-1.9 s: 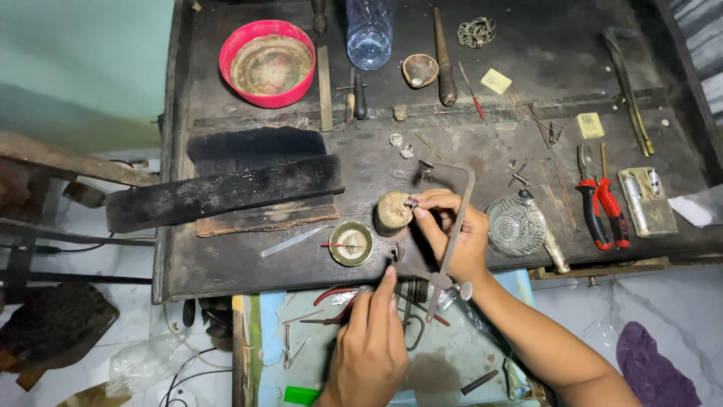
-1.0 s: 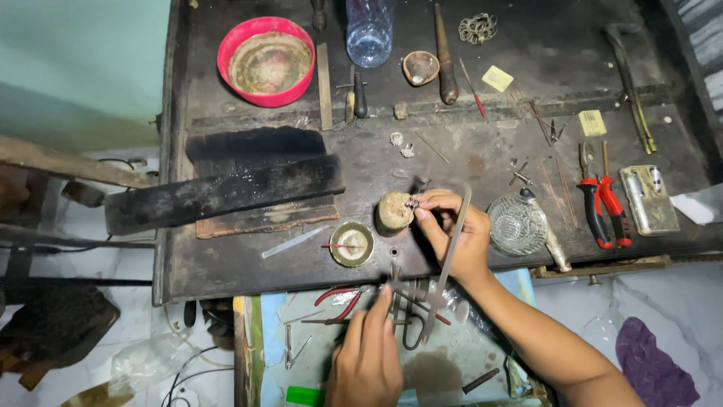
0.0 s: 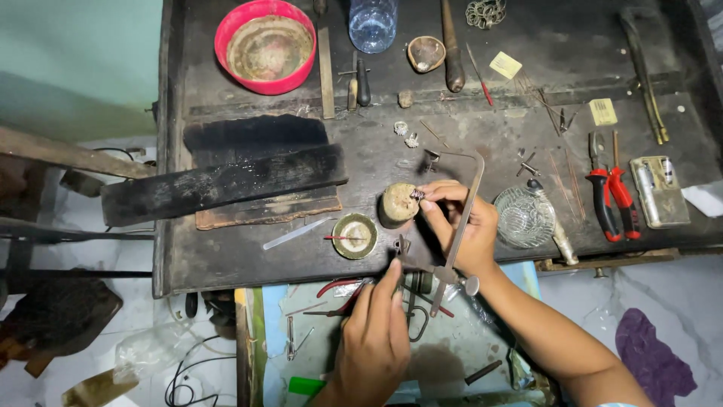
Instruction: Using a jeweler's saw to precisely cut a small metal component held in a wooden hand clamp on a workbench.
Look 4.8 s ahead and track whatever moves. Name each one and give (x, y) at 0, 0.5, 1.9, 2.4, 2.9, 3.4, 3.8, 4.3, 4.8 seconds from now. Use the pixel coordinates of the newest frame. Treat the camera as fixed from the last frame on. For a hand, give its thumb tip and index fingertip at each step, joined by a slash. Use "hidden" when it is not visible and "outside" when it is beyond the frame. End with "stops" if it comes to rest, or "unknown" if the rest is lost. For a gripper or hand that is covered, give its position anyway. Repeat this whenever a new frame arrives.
jeweler's saw: (433, 269) (415, 292) (361, 265) (363, 250) (358, 260) (360, 253) (359, 262) (426, 273) (431, 269)
left hand: (397, 297)/(396, 262) (382, 317)/(385, 283) (378, 307)/(384, 279) (380, 291)/(387, 265) (376, 302)/(385, 277) (378, 294)/(387, 268) (376, 303)/(385, 278) (387, 299)/(391, 267) (393, 296)/(392, 262)

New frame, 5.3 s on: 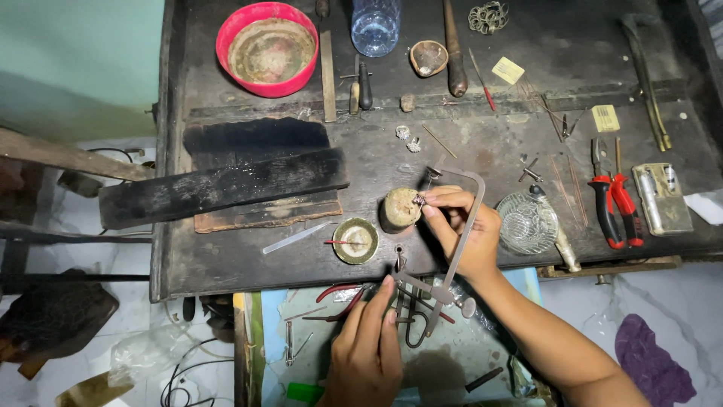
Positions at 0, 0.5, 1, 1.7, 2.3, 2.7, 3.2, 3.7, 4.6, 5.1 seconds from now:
jeweler's saw: (428, 288) (421, 309) (378, 284) (427, 299) (426, 285) (426, 285) (436, 277) (434, 269) (436, 274) (440, 277)
left hand: (387, 315)/(391, 280) (375, 330)/(381, 296) (373, 323)/(366, 291) (387, 325)/(385, 291) (390, 309)/(389, 277) (389, 308)/(387, 276) (398, 307)/(398, 272) (400, 304)/(403, 265) (400, 311)/(402, 270) (400, 311)/(401, 270)

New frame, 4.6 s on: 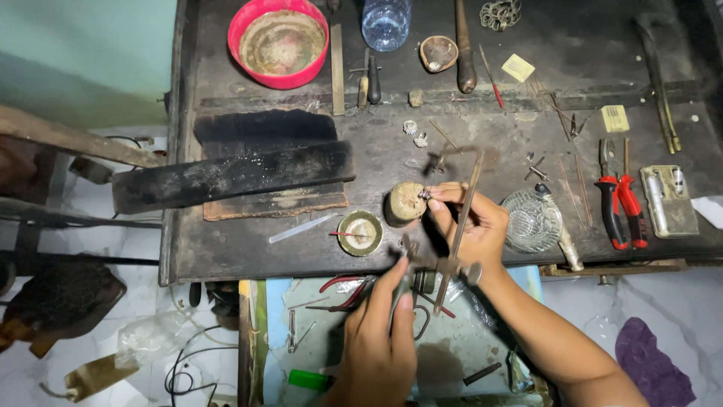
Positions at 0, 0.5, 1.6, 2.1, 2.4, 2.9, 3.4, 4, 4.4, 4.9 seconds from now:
jeweler's saw: (438, 266) (442, 268) (432, 289) (440, 266) (436, 273) (409, 280) (385, 253) (371, 248) (369, 252) (354, 280)
left hand: (402, 300)/(405, 261) (402, 301)/(404, 260) (394, 318)/(396, 277) (404, 296)/(404, 257) (398, 303)/(399, 265) (384, 314)/(389, 276) (389, 292)/(395, 266) (385, 292)/(398, 267) (385, 291)/(398, 267) (363, 313)/(369, 289)

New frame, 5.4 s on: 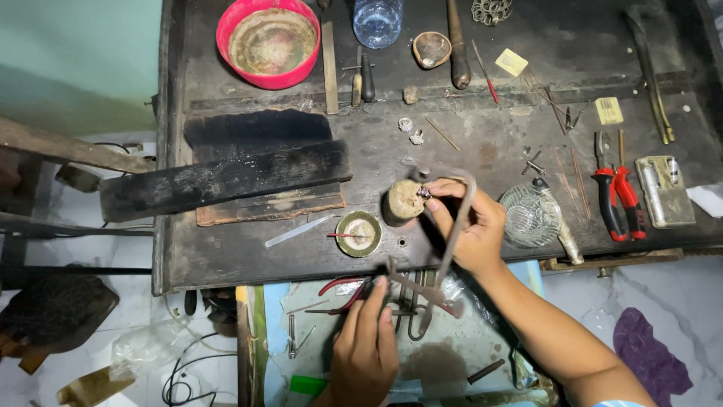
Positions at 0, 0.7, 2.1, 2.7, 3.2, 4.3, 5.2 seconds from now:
jeweler's saw: (421, 291) (439, 274) (428, 278) (428, 282) (444, 262) (444, 269) (443, 276)
left hand: (386, 312)/(383, 286) (402, 301)/(401, 266) (399, 304)/(395, 268) (400, 305)/(392, 296) (410, 291)/(411, 254) (410, 299)/(407, 266) (408, 307)/(403, 275)

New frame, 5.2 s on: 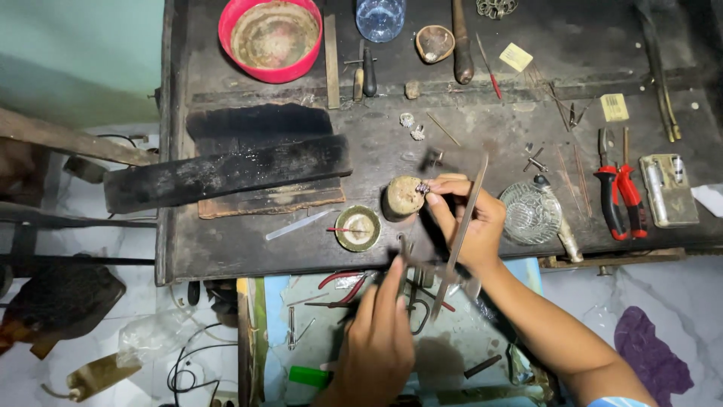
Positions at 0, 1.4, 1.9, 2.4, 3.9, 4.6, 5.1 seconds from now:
jeweler's saw: (437, 271) (406, 285) (386, 244) (367, 263) (431, 282) (433, 285) (434, 275)
left hand: (401, 301)/(398, 270) (387, 322)/(386, 278) (395, 286)/(396, 257) (387, 307)/(389, 275) (394, 306)/(397, 275) (395, 307)/(397, 274) (398, 299)/(399, 274)

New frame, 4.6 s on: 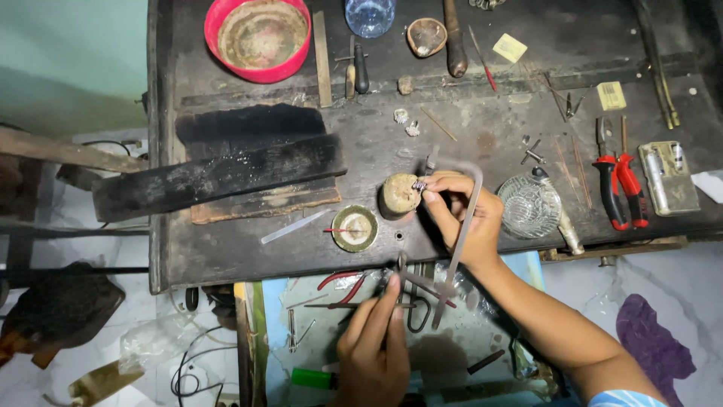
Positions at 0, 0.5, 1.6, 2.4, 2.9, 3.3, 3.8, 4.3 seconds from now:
jeweler's saw: (433, 286) (433, 275) (372, 260) (348, 267) stops
small ornate metal piece: (419, 184) (418, 185) (417, 186) (419, 186) (428, 183) (462, 208) (466, 232) (468, 238)
left hand: (395, 310)/(396, 277) (398, 302)/(397, 276) (386, 296)/(388, 267) (366, 309)/(371, 273) (373, 303)/(365, 269) (376, 300)/(373, 269) stops
right hand: (429, 192)/(432, 191) (427, 192)/(430, 191) (427, 191)/(428, 192) (428, 193)/(430, 189) (435, 189)/(453, 180) (466, 218)/(491, 218) (480, 244)/(505, 242) (482, 246)/(506, 248)

